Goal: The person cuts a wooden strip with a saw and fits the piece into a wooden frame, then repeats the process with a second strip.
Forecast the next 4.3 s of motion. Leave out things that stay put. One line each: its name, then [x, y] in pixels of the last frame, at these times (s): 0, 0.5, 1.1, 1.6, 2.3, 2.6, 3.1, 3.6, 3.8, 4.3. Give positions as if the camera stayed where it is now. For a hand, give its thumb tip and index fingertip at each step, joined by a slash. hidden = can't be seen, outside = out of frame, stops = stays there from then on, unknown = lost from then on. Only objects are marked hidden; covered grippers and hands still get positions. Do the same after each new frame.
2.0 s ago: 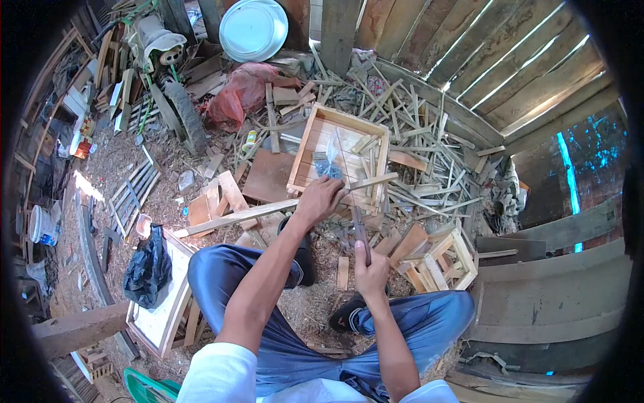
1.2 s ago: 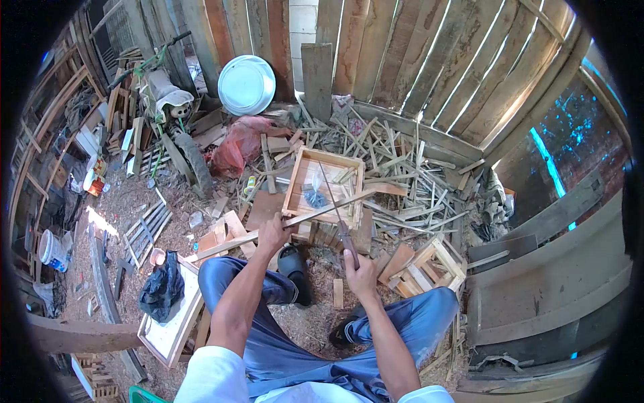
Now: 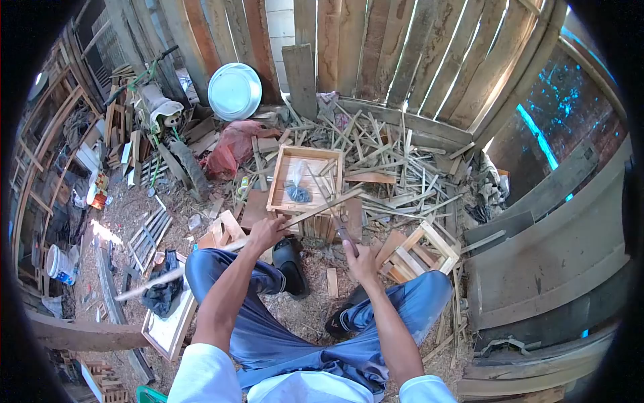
hand saw: [337, 222] [330, 211] [327, 212] [320, 209] [319, 213] [324, 210] [336, 206] stops
long thin wooden strip: [245, 241] [249, 234] [248, 234] [245, 233] [244, 232] [239, 234] [236, 213] [252, 221] stops
left hand: [289, 231]/[285, 222] [286, 222]/[279, 218] [287, 215]/[276, 220] [284, 219]/[269, 223] [282, 220]/[269, 221] [287, 220]/[272, 221] [292, 210]/[283, 207] [313, 202]/[312, 193] [323, 200]/[322, 198] [324, 192]/[313, 204]
right hand: [346, 240]/[350, 253] [338, 231]/[345, 245] [331, 227]/[338, 242] [326, 226]/[333, 243] [325, 230]/[332, 248] [331, 229]/[337, 246] [345, 224]/[347, 244] [338, 220]/[342, 238] stops

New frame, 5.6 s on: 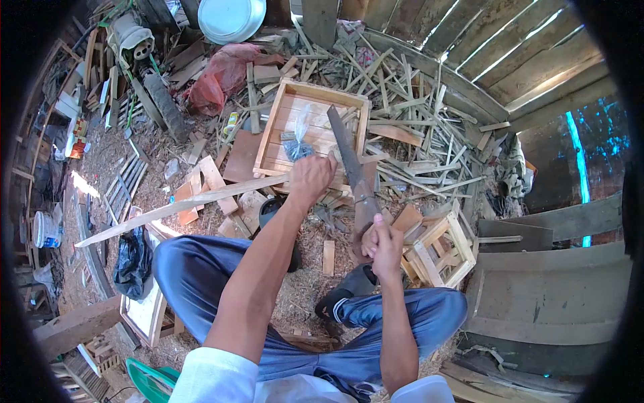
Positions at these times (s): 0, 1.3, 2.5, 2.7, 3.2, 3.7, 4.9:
hand saw: [359, 187] [355, 201] [352, 178] [364, 226] [356, 208] [347, 172] [351, 180]
right hand: [381, 214]/[375, 240] [363, 236]/[361, 255] [360, 207]/[359, 232] [373, 263]/[370, 284] [363, 247]/[356, 268] [359, 213]/[359, 238] [352, 217]/[351, 235]

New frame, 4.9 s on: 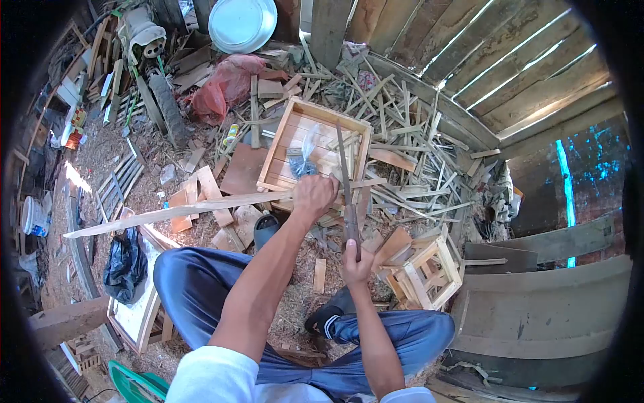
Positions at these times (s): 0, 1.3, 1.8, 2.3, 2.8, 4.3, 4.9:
hand saw: [350, 204] [363, 249] [348, 193] [349, 193] [356, 233] [364, 219] [370, 226]
long thin wooden strip: [223, 203] [223, 203] [220, 203] [217, 203] [217, 205] [233, 202] [237, 211]
left hand: [335, 174]/[323, 191] [333, 174]/[322, 191] [334, 174]/[322, 191] [335, 173]/[325, 191] [332, 173]/[321, 190] [343, 197]/[341, 190] [343, 197]/[340, 189]
right hand: [349, 238]/[347, 255] [371, 290]/[367, 311] [351, 226]/[348, 243] [357, 228]/[348, 249] [365, 272]/[360, 296] [375, 249]/[369, 274] [378, 254]/[372, 279]

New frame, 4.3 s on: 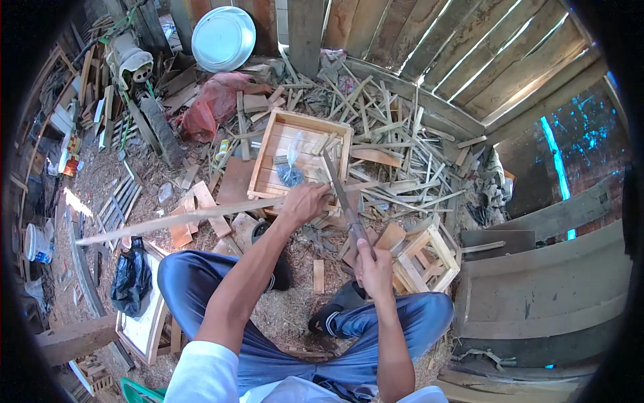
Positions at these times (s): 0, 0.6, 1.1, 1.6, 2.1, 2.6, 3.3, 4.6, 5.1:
long thin wooden strip: [227, 209] [231, 217] [222, 216] [236, 220] [230, 218] [227, 218] [229, 217] [226, 226] [224, 223]
right hand: [362, 238]/[359, 264] [365, 243]/[363, 269] [364, 246]/[361, 271] [364, 241]/[363, 263] [357, 240]/[359, 262] [364, 247]/[367, 269] [362, 244]/[365, 267] [371, 243]/[370, 265] [358, 228]/[357, 248]

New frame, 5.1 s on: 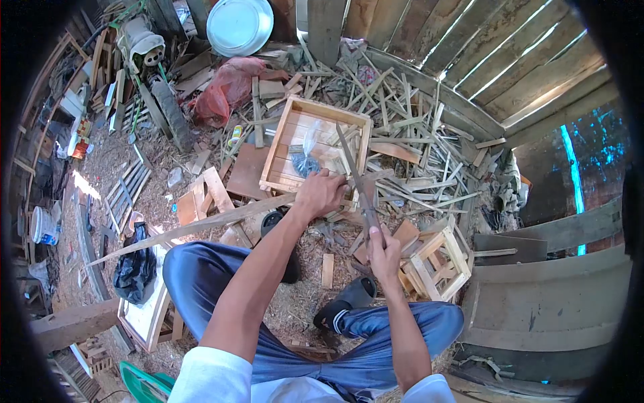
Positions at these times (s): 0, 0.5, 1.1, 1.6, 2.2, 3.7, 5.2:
hand saw: [363, 201] [369, 214] [366, 212] [368, 221] [367, 229] [376, 235] [353, 247]
long thin wooden strip: [233, 214] [237, 215] [238, 214] [239, 214] [240, 212] [229, 210] [206, 250]
right hand: [374, 227]/[371, 248] [380, 246]/[376, 265] [375, 247]/[372, 266] [378, 253]/[374, 272] [376, 262]/[377, 279] [384, 270]/[384, 289] [384, 195]/[389, 177]

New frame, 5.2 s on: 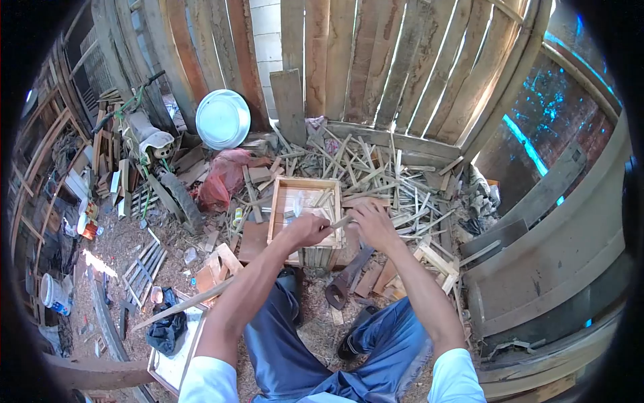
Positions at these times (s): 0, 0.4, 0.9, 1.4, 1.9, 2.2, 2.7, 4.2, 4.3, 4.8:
long thin wooden strip: [240, 277] [232, 284] [225, 288] [224, 304] [226, 297] [299, 265] stops
short wooden strip piece: hidden hidden hidden [340, 241] [347, 219] [375, 206] [439, 247] [430, 273] stops
left hand: [332, 228]/[325, 227] [331, 236]/[325, 236] [332, 243]/[327, 243] [331, 240]/[326, 241] [335, 215]/[337, 213] [371, 203]/[373, 194] [429, 242]/[431, 239] [424, 287]/[422, 280] stops
right hand: [352, 224]/[352, 211] [341, 232]/[351, 228] [340, 239]/[347, 236] [345, 237]/[350, 232] [357, 232]/[351, 228] [374, 226]/[370, 219] [437, 264]/[438, 259] [427, 273]/[429, 273] stops

